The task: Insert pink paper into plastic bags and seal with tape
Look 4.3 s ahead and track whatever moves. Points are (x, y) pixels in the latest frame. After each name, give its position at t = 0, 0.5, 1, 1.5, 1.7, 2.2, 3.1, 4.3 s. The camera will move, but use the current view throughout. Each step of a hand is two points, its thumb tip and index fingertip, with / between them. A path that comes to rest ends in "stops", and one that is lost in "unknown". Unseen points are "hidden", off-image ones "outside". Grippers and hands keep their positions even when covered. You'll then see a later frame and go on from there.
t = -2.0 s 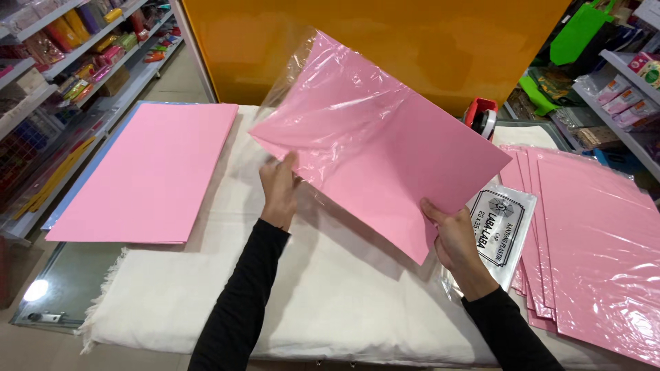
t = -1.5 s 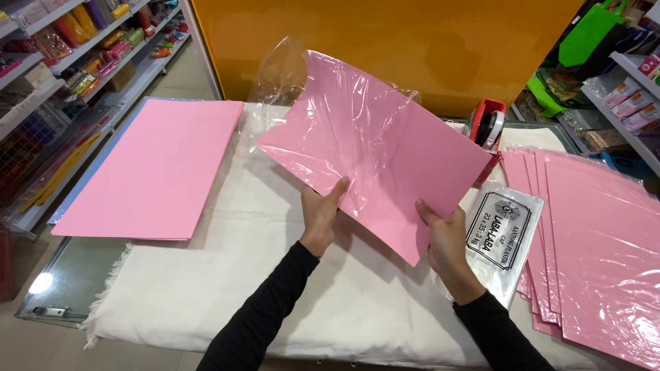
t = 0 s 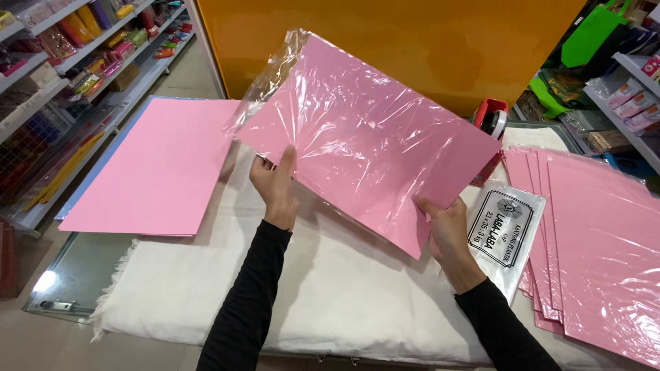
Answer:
pink paper sheet: (366, 142) (364, 141) (310, 184) (321, 186) (310, 179) (307, 172) (312, 204) (330, 198)
clear plastic bag: (345, 134) (348, 135) (304, 182) (313, 186) (306, 178) (305, 172) (308, 204) (328, 198)
left hand: (294, 147)/(277, 147) (266, 141)/(232, 160) (410, 132)/(412, 127) (384, 250)/(396, 184) (331, 223)/(373, 179) (322, 212)/(341, 177) (347, 206)/(336, 179) (244, 160)/(243, 162)
right hand: (414, 197)/(426, 184) (413, 187)/(424, 174) (385, 209)/(386, 194) (402, 185)/(400, 175) (416, 183)/(392, 175) (399, 202)/(399, 197) (381, 166)/(389, 158) (422, 138)/(427, 130)

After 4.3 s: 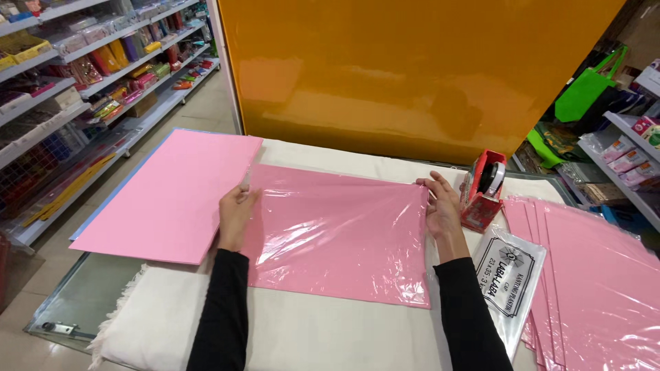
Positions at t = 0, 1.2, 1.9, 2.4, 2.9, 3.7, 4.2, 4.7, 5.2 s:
pink paper sheet: (338, 233) (342, 196) (356, 195) (356, 185) (366, 171) (361, 162) (352, 228) stops
clear plastic bag: (336, 233) (340, 196) (356, 195) (356, 185) (366, 171) (361, 162) (350, 227) stops
left hand: (260, 191)/(257, 192) (311, 215)/(325, 206) (291, 156)/(293, 155) (261, 128)/(266, 125) (256, 116)/(260, 119) (261, 100)/(265, 101) (279, 265)/(278, 263) (261, 264)/(260, 262) (275, 267)/(281, 250)
right hand: (427, 182)/(432, 174) (416, 191)/(396, 176) (452, 174)/(444, 166) (486, 170)/(478, 165) (492, 150)/(490, 143) (486, 127)/(480, 125) (427, 287)/(426, 279) (434, 286)/(437, 283) (435, 289)/(436, 282)

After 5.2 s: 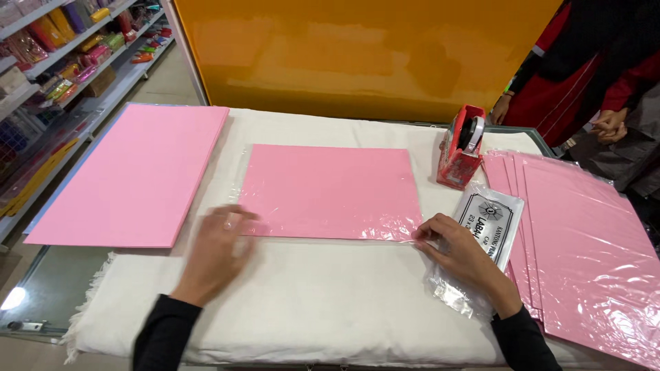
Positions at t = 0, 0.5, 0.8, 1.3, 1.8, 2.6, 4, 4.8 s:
pink paper sheet: (330, 192) (330, 189) (328, 187) (329, 193) (321, 194) (316, 196) (333, 201) (328, 199)
clear plastic bag: (328, 192) (328, 188) (326, 187) (327, 193) (319, 194) (314, 196) (331, 201) (326, 200)
left hand: (251, 240)/(256, 222) (328, 242)/(328, 237) (332, 245)/(342, 238) (334, 240)/(341, 239) (339, 244)/(356, 227) (344, 246)/(336, 245) (283, 255)/(282, 252) (242, 248)/(239, 246)
right hand: (415, 247)/(416, 240) (361, 245)/(363, 234) (367, 219)/(364, 209) (416, 207)/(413, 197) (399, 196)/(406, 188) (364, 237)/(364, 241) (402, 257)/(403, 249) (414, 258)/(413, 250)

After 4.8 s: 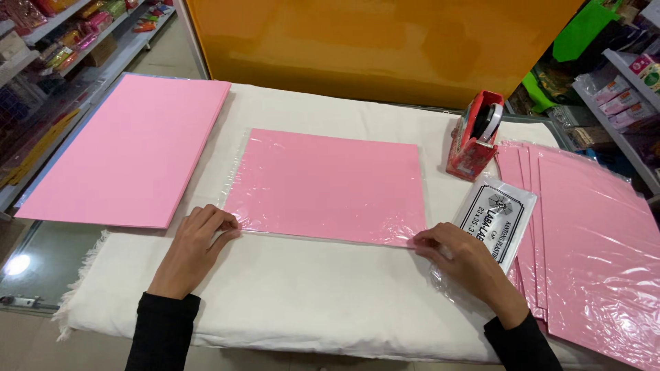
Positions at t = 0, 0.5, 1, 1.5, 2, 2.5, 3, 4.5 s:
left hand: (240, 233)/(236, 231) (261, 245)/(254, 232) (317, 248)/(317, 245) (314, 249)/(314, 243) (310, 243)/(308, 245) (304, 237)/(304, 235) (312, 232)/(311, 224) (285, 268)/(300, 242)
right hand: (416, 251)/(416, 242) (438, 226)/(425, 214) (485, 132)/(487, 135) (475, 154)/(468, 154) (366, 207)/(362, 166) (355, 243)/(339, 208) (373, 237)/(366, 191) (396, 236)/(387, 189)

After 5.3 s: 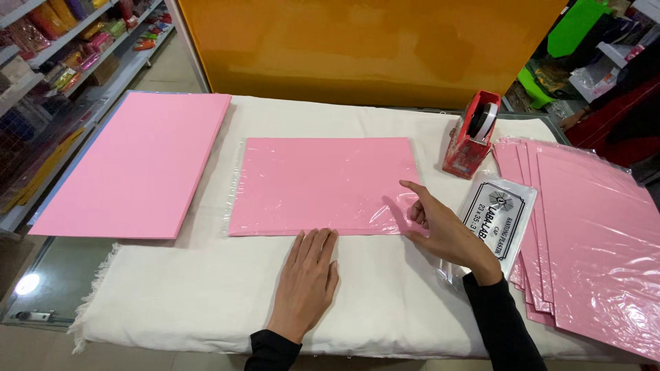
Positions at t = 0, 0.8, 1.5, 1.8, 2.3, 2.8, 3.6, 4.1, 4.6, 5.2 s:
left hand: (335, 264)/(335, 233) (333, 264)/(336, 229) (335, 259)/(333, 225) (336, 257)/(334, 226) (335, 260)/(335, 223) (335, 262)/(336, 226) (335, 260)/(336, 224) (335, 260)/(335, 224) (334, 259)/(334, 223) (278, 263)/(281, 230)
right hand: (409, 234)/(401, 185) (347, 217)/(361, 225) (345, 222)/(356, 230) (338, 223)/(355, 227) (348, 224)/(362, 224) (374, 200)/(374, 202) (482, 127)/(484, 129) (462, 136)/(461, 138) (423, 145)/(418, 145) (290, 206)/(281, 215)

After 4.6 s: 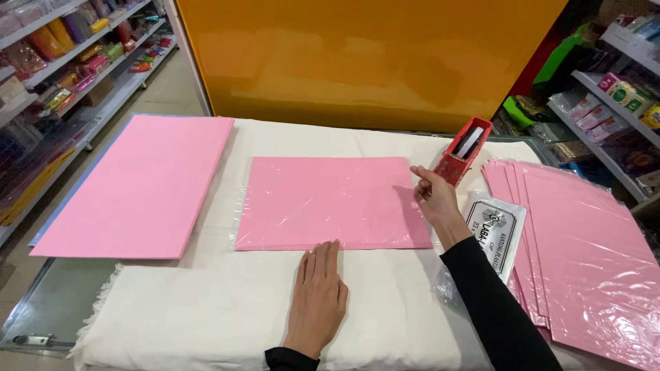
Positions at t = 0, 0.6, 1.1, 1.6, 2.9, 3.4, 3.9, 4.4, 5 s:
left hand: (337, 278)/(337, 242) (282, 283)/(285, 250) (284, 281)/(286, 249) (288, 275)/(291, 244) (288, 278)/(293, 244) (288, 280)/(292, 244) (285, 281)/(284, 248) (240, 280)/(241, 249) (234, 277)/(232, 247)
right hand: (419, 167)/(414, 167) (294, 226)/(285, 235) (301, 238)/(282, 219) (301, 241)/(284, 226) (460, 157)/(473, 151) (444, 171)/(449, 182) (353, 156)/(350, 155) (259, 225)/(257, 228) (248, 237)/(248, 241)

